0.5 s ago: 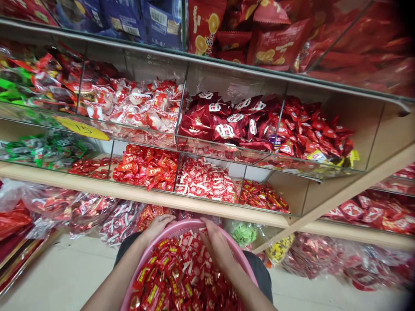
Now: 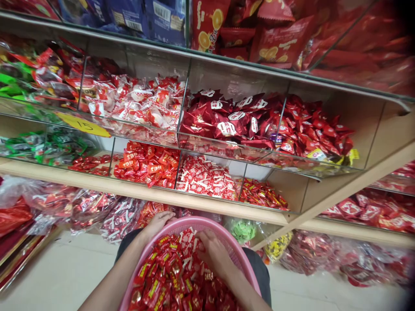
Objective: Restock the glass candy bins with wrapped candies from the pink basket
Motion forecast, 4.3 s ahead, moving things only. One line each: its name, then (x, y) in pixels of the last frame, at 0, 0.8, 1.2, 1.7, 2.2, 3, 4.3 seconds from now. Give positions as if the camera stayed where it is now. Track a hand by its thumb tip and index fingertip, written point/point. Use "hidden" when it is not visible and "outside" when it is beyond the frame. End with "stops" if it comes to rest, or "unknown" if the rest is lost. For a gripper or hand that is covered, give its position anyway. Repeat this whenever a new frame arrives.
pink plastic basket: (189, 273) (191, 265) (192, 262) (192, 260) (192, 259) (192, 255) (193, 254)
handful of red-and-white wrapped candies: (201, 246) (198, 246) (220, 186) (220, 180) (199, 183) hidden hidden
right hand: (203, 251)/(196, 240) (196, 248)/(194, 241) (216, 187)/(219, 182) (218, 187)/(218, 176) (205, 189)/(194, 189) (208, 191)/(202, 189) (207, 181)/(207, 174)

